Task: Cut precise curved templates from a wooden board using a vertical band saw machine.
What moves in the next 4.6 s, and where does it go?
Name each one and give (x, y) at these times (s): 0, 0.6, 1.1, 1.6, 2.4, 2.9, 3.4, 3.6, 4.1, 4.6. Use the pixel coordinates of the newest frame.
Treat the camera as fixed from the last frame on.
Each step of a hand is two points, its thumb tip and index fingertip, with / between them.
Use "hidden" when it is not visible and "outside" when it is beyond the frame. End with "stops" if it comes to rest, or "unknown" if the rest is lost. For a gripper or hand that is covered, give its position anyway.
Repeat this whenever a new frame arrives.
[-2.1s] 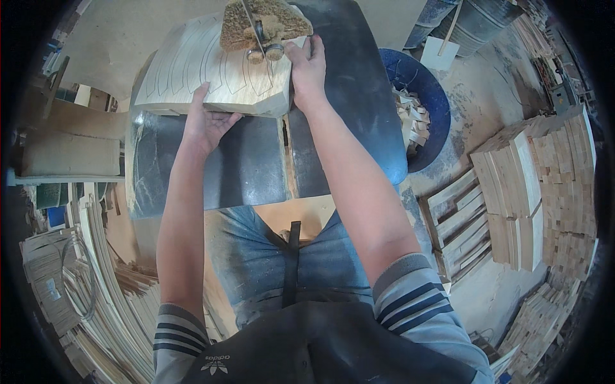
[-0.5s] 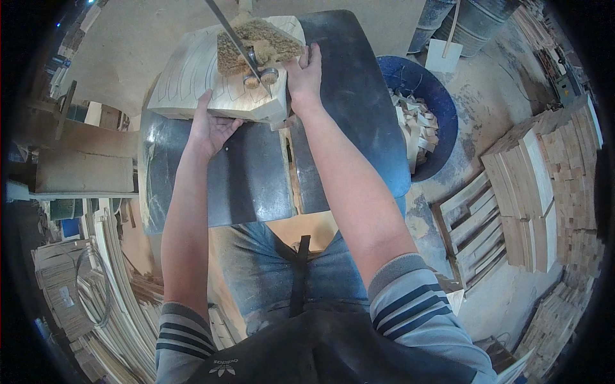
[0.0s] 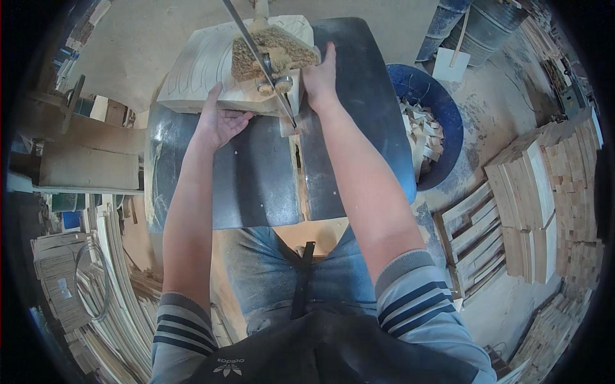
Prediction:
wooden board marked with curved outlines: (221, 67) (214, 59) (220, 58) (224, 55) (209, 60) (197, 89) (195, 96) (191, 97) (195, 95) (195, 145)
small wooden offcut: (309, 82) (312, 87) (401, 80) (433, 154) stops
left hand: (217, 83)/(237, 104) (214, 74)/(235, 98) (218, 73)/(237, 95) (204, 74)/(213, 91) (221, 109)/(191, 98) (179, 159)/(160, 139) (188, 157)/(154, 147) (188, 154)/(155, 141) (185, 160)/(157, 143) (207, 221)/(172, 207)
right hand: (301, 65)/(329, 45) (308, 77)/(346, 46) (387, 78)/(421, 56) (391, 170)/(409, 144) (394, 171)/(398, 154) (393, 168)/(397, 150) (392, 167)/(396, 148) stops

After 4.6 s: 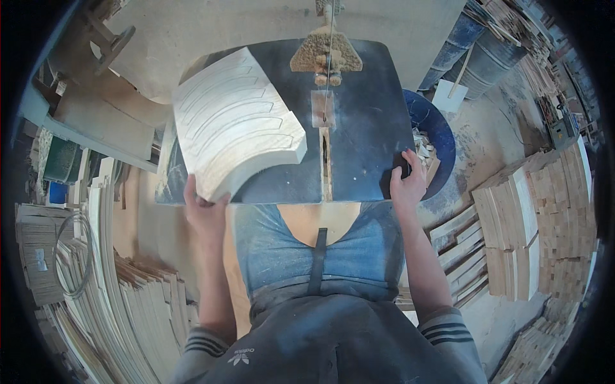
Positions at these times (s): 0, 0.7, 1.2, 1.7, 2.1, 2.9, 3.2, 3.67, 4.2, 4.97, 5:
wooden board marked with curved outlines: (231, 120) (247, 152) (264, 176) (274, 193) (284, 197) (292, 195) (297, 196) (299, 195) (296, 191) stops
left hand: (226, 195)/(192, 175) (168, 144)/(170, 145) (190, 196)/(192, 197) (204, 224)/(219, 217) (222, 237)/(234, 229) (231, 240)/(244, 233) (239, 247)/(255, 241) (236, 246)/(251, 240) (232, 239)/(242, 232) stops
right hand: (401, 168)/(409, 150) (303, 220)/(319, 182) (329, 218)/(345, 184) (358, 204)/(365, 177) (379, 187)/(379, 167) (388, 176)/(385, 157) (396, 171)/(390, 151) (396, 171)/(389, 151) (395, 167)/(385, 150) (395, 162)/(386, 143) (395, 162)/(386, 143)

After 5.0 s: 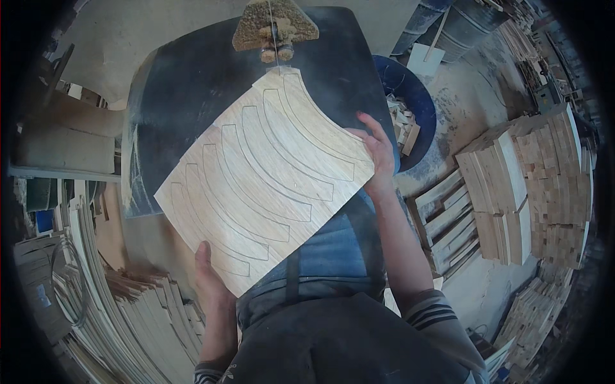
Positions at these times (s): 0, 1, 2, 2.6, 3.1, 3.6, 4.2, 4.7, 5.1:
wooden board marked with curved outlines: (262, 180) (262, 172) (260, 164) (251, 153) (248, 148) (248, 147) (246, 147) (247, 143) (245, 140)
left hand: (201, 243)/(213, 232) (203, 235)/(213, 223) (195, 223)/(207, 212) (184, 209)/(195, 196) (178, 201)/(191, 187) (277, 265)/(275, 256) (280, 177)/(300, 186) (273, 175)/(293, 171) (267, 173)/(291, 170)
right hand: (369, 138)/(358, 117) (370, 129)/(359, 107) (365, 120)/(355, 100) (358, 121)/(348, 102) (355, 117)/(343, 101) (353, 116)/(337, 99) (309, 104)/(313, 75) stops

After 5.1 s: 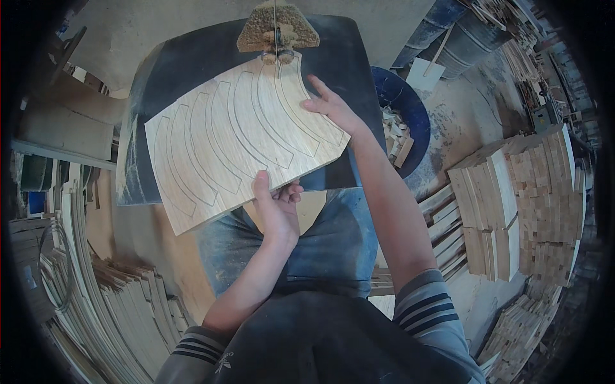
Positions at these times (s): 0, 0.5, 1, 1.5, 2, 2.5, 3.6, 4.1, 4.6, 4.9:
wooden board marked with curved outlines: (240, 138) (237, 131) (236, 126) (236, 119) (233, 113) (230, 106) (228, 91) (231, 85) (230, 80) (232, 79)
left hand: (258, 172)/(281, 171) (253, 164)/(272, 166) (248, 157)/(265, 161) (243, 149)/(262, 155) (238, 142)/(253, 148) (234, 133)/(251, 142) (224, 116)/(246, 127) (223, 107)/(245, 119) (222, 102)/(245, 115) (221, 98)/(243, 111)
right hand: (301, 105)/(311, 80) (300, 101)/(311, 78) (297, 99)/(311, 77) (297, 95)/(314, 75) (297, 92)/(314, 74) (297, 86)/(315, 70) (294, 79)/(323, 68) (295, 76)/(326, 68) (293, 72)/(324, 64) (291, 71)/(324, 64)

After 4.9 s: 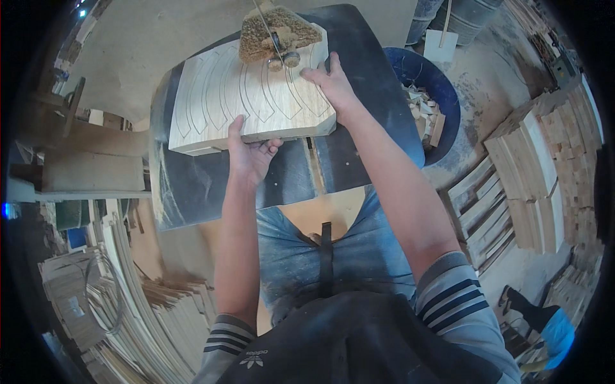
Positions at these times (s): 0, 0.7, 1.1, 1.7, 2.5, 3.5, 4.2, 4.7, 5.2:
wooden board marked with curved outlines: (245, 94) (248, 90) (246, 87) (244, 81) (247, 75) (254, 61) (254, 48) (257, 34) (234, 42)
left hand: (238, 115)/(264, 122) (239, 114)/(261, 119) (235, 108)/(260, 116) (235, 101)/(258, 111) (234, 88)/(257, 99) (233, 73)/(255, 87) (230, 68)/(253, 81) (231, 55)/(248, 68) (274, 87)/(224, 77)
right hand: (301, 73)/(334, 58) (298, 71)/(330, 55) (298, 69)/(331, 55) (297, 65)/(332, 51) (299, 61)/(335, 49) (300, 54)/(338, 45) (298, 50)/(336, 40) (300, 48)/(330, 30) (378, 73)/(385, 62)

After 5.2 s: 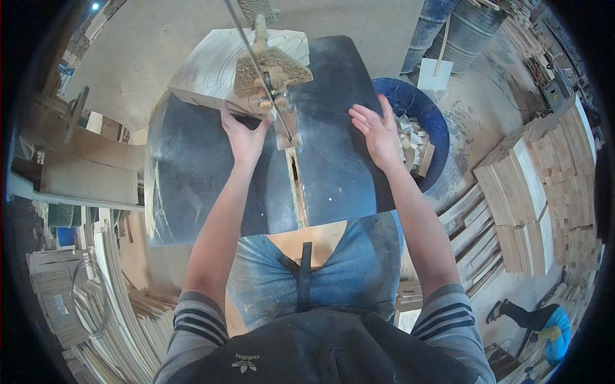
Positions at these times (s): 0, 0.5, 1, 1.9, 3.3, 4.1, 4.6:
wooden board marked with curved outlines: (234, 69) (233, 68) (215, 78) (211, 80) (192, 144) (193, 197) (197, 198)
curved wooden piece: hidden hidden (236, 111) (220, 113) (211, 190) (250, 234) (276, 251)
left hand: (268, 118)/(222, 103) (278, 103)/(230, 94) (213, 136)/(187, 116) (204, 134)/(174, 120) (192, 216)/(161, 199) (221, 275)/(207, 265) (246, 296)/(256, 271)
right hand: (369, 110)/(378, 97) (371, 120)/(380, 103) (370, 122)/(377, 104) (369, 122)/(375, 105) (273, 218)/(279, 171) (340, 265)/(344, 240) (336, 267)/(341, 241)

